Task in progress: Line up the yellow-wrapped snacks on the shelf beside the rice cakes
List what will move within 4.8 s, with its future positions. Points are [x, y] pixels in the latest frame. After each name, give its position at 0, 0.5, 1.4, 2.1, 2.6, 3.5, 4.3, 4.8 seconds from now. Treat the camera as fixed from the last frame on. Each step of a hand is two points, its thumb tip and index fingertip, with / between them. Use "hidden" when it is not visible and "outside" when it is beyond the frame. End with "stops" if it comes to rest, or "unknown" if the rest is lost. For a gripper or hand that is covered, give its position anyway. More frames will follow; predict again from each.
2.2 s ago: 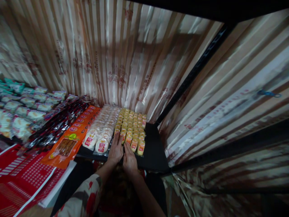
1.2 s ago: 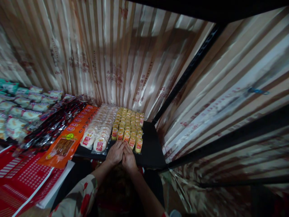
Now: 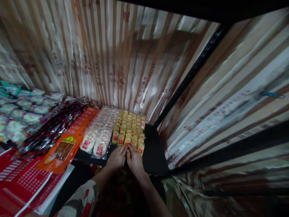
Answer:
right hand: [129, 151]/[127, 145] [131, 144]/[128, 139] [127, 131]/[128, 126] [126, 127]/[129, 123] [127, 120]/[129, 118] [129, 113]/[131, 112] [140, 141]/[137, 138] [130, 152]/[131, 144]

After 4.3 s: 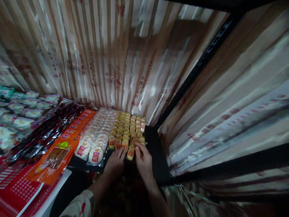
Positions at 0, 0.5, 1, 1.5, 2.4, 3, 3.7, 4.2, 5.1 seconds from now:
left hand: [120, 160]/[125, 149] [122, 159]/[125, 149] [122, 158]/[125, 150] [123, 159]/[125, 149] [122, 160]/[124, 150] [129, 170]/[133, 165] [129, 163]/[134, 155] [128, 161]/[133, 153] unknown
right hand: [138, 147]/[134, 143] [127, 158]/[129, 149] [127, 151]/[134, 142] [128, 149]/[136, 140] [127, 161]/[130, 149] [132, 152]/[133, 145] [133, 139]/[134, 135] [135, 141]/[134, 138] [133, 138]/[134, 135]

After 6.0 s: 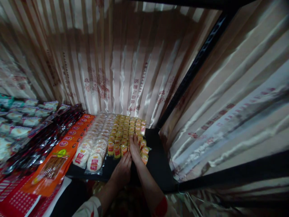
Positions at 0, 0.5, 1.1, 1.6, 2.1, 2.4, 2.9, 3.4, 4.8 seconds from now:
right hand: [132, 136]/[134, 134] [132, 134]/[134, 132] [132, 130]/[134, 130] [131, 129]/[134, 127] unknown

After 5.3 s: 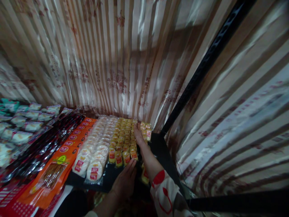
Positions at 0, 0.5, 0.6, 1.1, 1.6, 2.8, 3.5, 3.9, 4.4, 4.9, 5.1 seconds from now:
right hand: [135, 124]/[138, 122] [133, 125]/[138, 123] [132, 127]/[137, 124] [131, 130]/[138, 128] [131, 135]/[136, 131] [130, 139]/[134, 136] [133, 138]/[137, 135] [133, 138]/[137, 136] [133, 137]/[136, 135] [134, 151]/[136, 141] [133, 156]/[136, 144]

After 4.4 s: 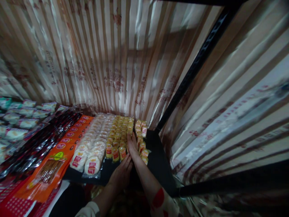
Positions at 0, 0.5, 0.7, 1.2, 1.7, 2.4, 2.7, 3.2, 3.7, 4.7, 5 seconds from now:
left hand: [129, 171]/[135, 161] [129, 172]/[135, 161] [129, 172]/[134, 160] [131, 172]/[134, 163] [131, 172]/[134, 163] [132, 173]/[135, 162] [132, 173]/[135, 161] [131, 170]/[134, 160] [133, 169]/[136, 160] [135, 168]/[136, 155] [134, 167]/[135, 156]
right hand: [130, 133]/[132, 132] [130, 146]/[133, 138] [129, 151]/[132, 140] [129, 147]/[131, 137] [128, 148]/[133, 139] unknown

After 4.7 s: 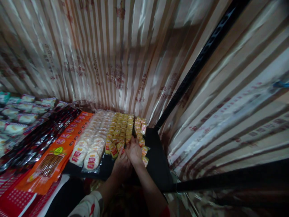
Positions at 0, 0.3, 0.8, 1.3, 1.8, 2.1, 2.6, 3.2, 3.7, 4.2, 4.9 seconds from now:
yellow-wrapped snack with red label: [145, 161] [145, 161] [145, 161] [145, 161] [143, 171] [144, 174] [146, 171] [149, 172] stops
short row of yellow-wrapped snacks: [141, 140] [141, 140] [141, 140] [139, 142] [140, 143] [140, 143] [140, 143] [139, 141] [136, 139] [135, 136] [135, 136]
right hand: [130, 143]/[131, 136] [131, 138]/[134, 133] [129, 128]/[133, 127] [144, 131]/[145, 127] [141, 158]/[151, 151] [140, 163]/[149, 152] [141, 159]/[151, 152] [142, 151]/[144, 146] [138, 148]/[140, 139] [136, 145]/[137, 138] [143, 143]/[142, 139]

